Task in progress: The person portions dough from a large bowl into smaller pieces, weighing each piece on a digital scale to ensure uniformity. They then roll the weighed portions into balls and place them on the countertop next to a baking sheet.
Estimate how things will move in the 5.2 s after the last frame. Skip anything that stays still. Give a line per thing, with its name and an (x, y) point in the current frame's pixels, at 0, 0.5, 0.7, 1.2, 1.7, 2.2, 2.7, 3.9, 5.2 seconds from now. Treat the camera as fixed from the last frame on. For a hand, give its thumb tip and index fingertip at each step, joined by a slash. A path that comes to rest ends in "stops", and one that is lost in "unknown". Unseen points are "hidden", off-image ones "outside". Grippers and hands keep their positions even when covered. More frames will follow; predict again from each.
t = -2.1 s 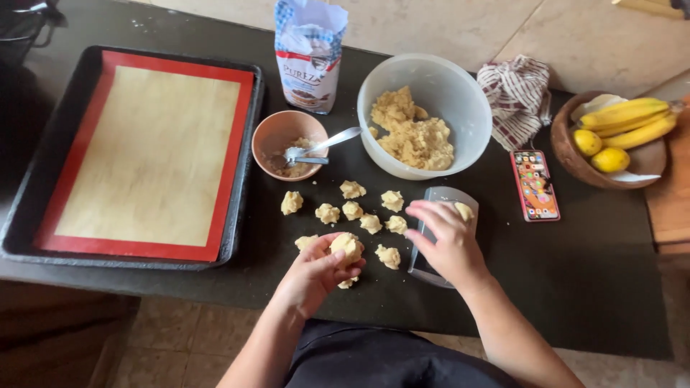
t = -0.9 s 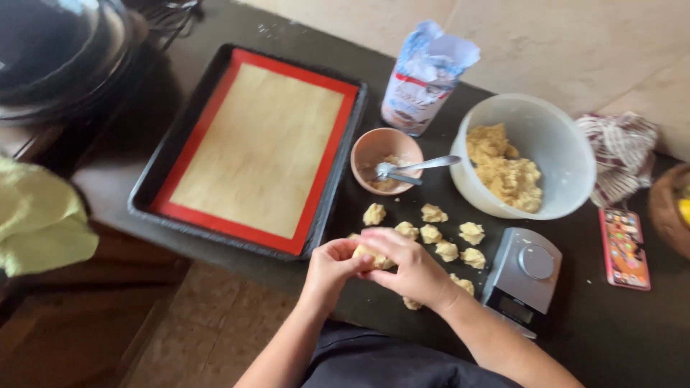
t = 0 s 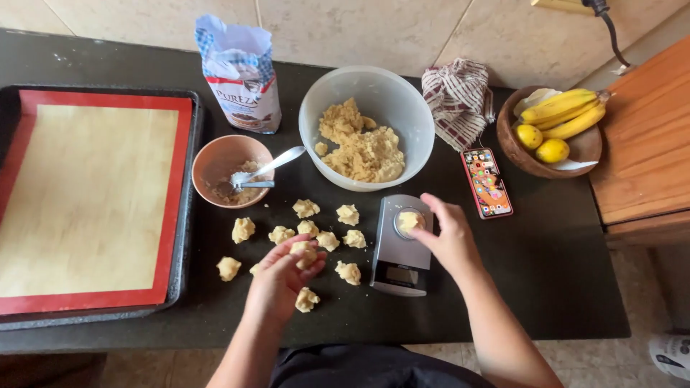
small dough piece: (410, 222) (411, 221) (411, 221) (386, 239) (373, 264) (407, 230) (415, 223) (275, 242) (261, 252)
small dough piece: (304, 254) (264, 265) (265, 264) (273, 260) (349, 265) (329, 256) (275, 262) (199, 285) (412, 224)
left hand: (302, 252)/(309, 238) (257, 266)/(268, 245) (261, 272)/(269, 245) (273, 268)/(277, 242) (367, 260)/(363, 254) (347, 254)/(344, 250) (263, 251)/(281, 246) (190, 293)/(189, 280) (385, 256)/(379, 236)
right hand: (412, 234)/(423, 198) (442, 225)/(442, 205) (430, 228)/(431, 206) (390, 245)/(386, 238) (376, 271)/(373, 256) (403, 237)/(408, 221) (441, 221)/(448, 196) (281, 253)/(275, 242) (406, 232)/(412, 211)

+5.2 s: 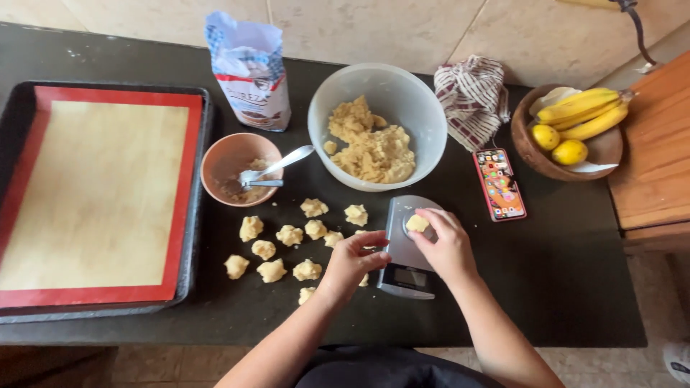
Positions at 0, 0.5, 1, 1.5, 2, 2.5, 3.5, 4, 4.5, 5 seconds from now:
small dough piece: (417, 223) (420, 222) (419, 223) (420, 229) (419, 221) (423, 221) (343, 307) stops
large dough lump: hidden hidden hidden hidden hidden hidden hidden (349, 120) (332, 122) (327, 138)
left hand: (389, 256)/(384, 235) (403, 236)/(401, 223) (412, 238)/(407, 223) (415, 236)/(414, 228) (394, 234)/(390, 227) (271, 252)/(272, 231) (286, 241)/(295, 233) (340, 171)/(353, 166) (336, 168)/(351, 162) (336, 167)/(351, 163)
right hand: (411, 232)/(417, 211) (444, 222)/(447, 204) (430, 234)/(429, 209) (423, 234)/(424, 215) (421, 228)/(418, 211) (449, 226)/(449, 208) (348, 321)/(337, 294) (354, 114)/(359, 106) (328, 142)/(338, 103) (323, 152)/(322, 124)

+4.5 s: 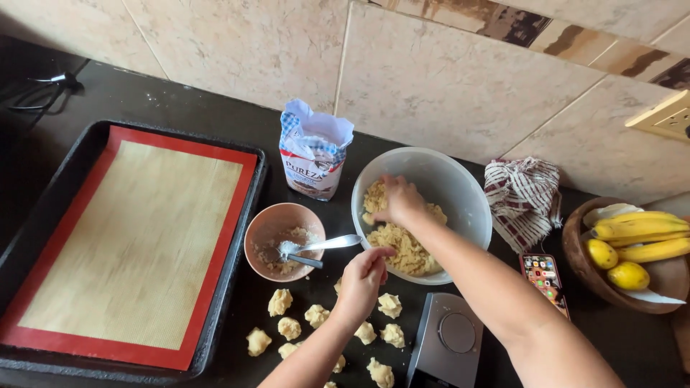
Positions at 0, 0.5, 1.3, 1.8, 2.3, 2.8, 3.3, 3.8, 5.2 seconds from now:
large dough lump: (376, 198) (369, 213) (422, 207) (429, 215) (424, 217) (457, 231) (445, 284) (416, 347) (409, 286)
small dough piece: hidden hidden hidden hidden hidden hidden hidden (452, 356) (456, 335)
left hand: (378, 259)/(395, 256) (378, 258)/(394, 256) (389, 185)/(423, 196) (415, 187)/(433, 199) (413, 190)/(433, 204) (426, 182)/(447, 202) (442, 237)/(451, 251) (440, 336)/(431, 321) (417, 264)/(417, 261)
right hand: (369, 218)/(385, 180) (363, 227)/(365, 199) (419, 218)/(438, 190) (449, 186)/(439, 186) (444, 209)/(432, 204) (445, 211)/(446, 210) (439, 314)/(459, 248) (433, 366)/(442, 336) (482, 348)/(493, 332)

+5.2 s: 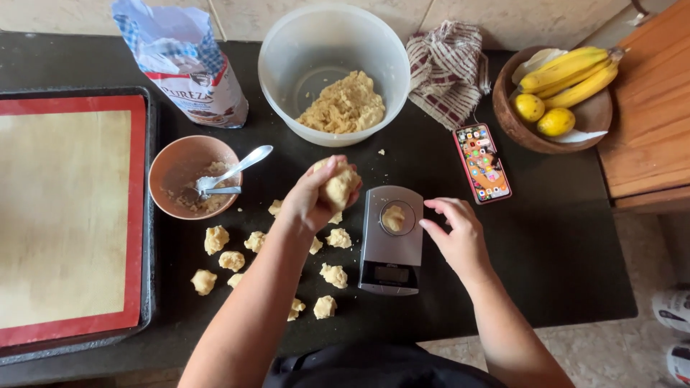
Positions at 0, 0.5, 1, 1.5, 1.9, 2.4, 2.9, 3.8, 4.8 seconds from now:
large dough lump: (337, 184) (295, 244) (309, 260) (341, 270) (345, 271) (316, 275) (333, 295) (355, 284) (301, 267)
small dough piece: (395, 218) (386, 216) (340, 184) stops
small dough piece: hidden hidden hidden (366, 260) (395, 220) (397, 222) (395, 225) (397, 233) (399, 221)
left hand: (337, 159)/(342, 159) (266, 235)/(296, 226) (301, 244)/(312, 236) (356, 254)/(355, 249) (357, 257)/(358, 249) (302, 236)/(332, 250) (341, 265)/(348, 274) (377, 254)/(372, 260) (272, 238)/(304, 238)
right hand: (420, 221)/(426, 204) (387, 223)/(387, 210) (340, 211)/(334, 191) (360, 271)/(360, 249) (391, 230)/(398, 211) (426, 214)/(432, 200) (411, 232)/(391, 217) (394, 243)/(386, 229) (405, 233)/(402, 211)

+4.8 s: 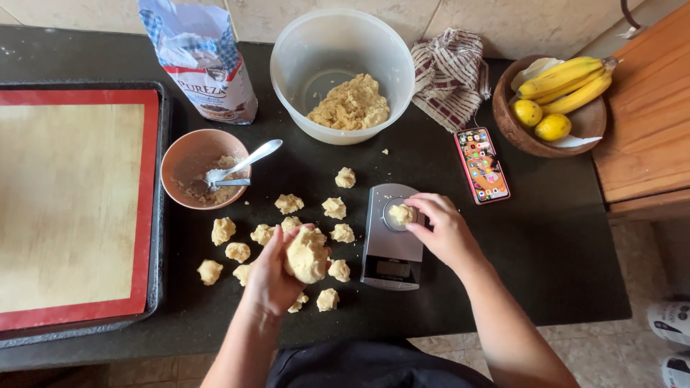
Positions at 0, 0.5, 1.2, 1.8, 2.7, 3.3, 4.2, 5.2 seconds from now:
large dough lump: (306, 254) (270, 278) (315, 276) (355, 269) (353, 265) (349, 257) (397, 249) (318, 236)
small dough piece: (402, 213) (321, 180) (311, 177) stops
left hand: (279, 225)/(310, 227) (256, 273)/(274, 252) (339, 269)/(324, 252) (347, 243)/(359, 246) (371, 247)/(367, 243) (356, 236)/(354, 234) (412, 266)/(408, 214) (319, 217)/(320, 207)
right hand: (408, 225)/(405, 203) (327, 185)/(317, 174) (322, 282)/(310, 267) (397, 218)/(402, 209) (365, 259)/(358, 245) (408, 215)/(402, 205) (408, 212)/(405, 208) (431, 211)/(427, 205)

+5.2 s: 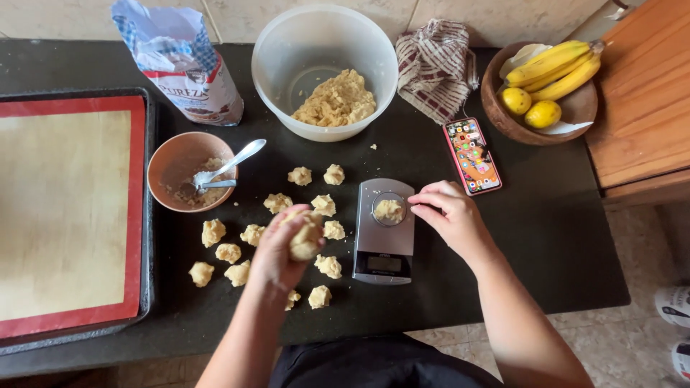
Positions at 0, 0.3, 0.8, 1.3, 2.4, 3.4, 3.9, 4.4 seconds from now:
large dough lump: (304, 235) (255, 237) (229, 249) (321, 249) (321, 264) (334, 265) (353, 262) (337, 260)
small dough piece: (389, 210) (386, 212) (360, 161) (354, 161) stops
small dough piece: hidden hidden hidden hidden (392, 210) (381, 220) (369, 238) (389, 208)
left hand: (303, 216)/(305, 206) (231, 247)/(253, 211) (198, 258)/(237, 231) (325, 242)/(327, 235) (315, 241)/(322, 242) (342, 247)/(342, 242) (362, 237)/(360, 238) (346, 233)/(348, 231)
right hand: (415, 206)/(411, 199) (391, 225)/(388, 198) (364, 169)/(362, 153) (339, 256)/(302, 217) (414, 206)/(411, 187) (379, 228)/(379, 211) (367, 245)/(363, 231) (391, 216)/(396, 190)

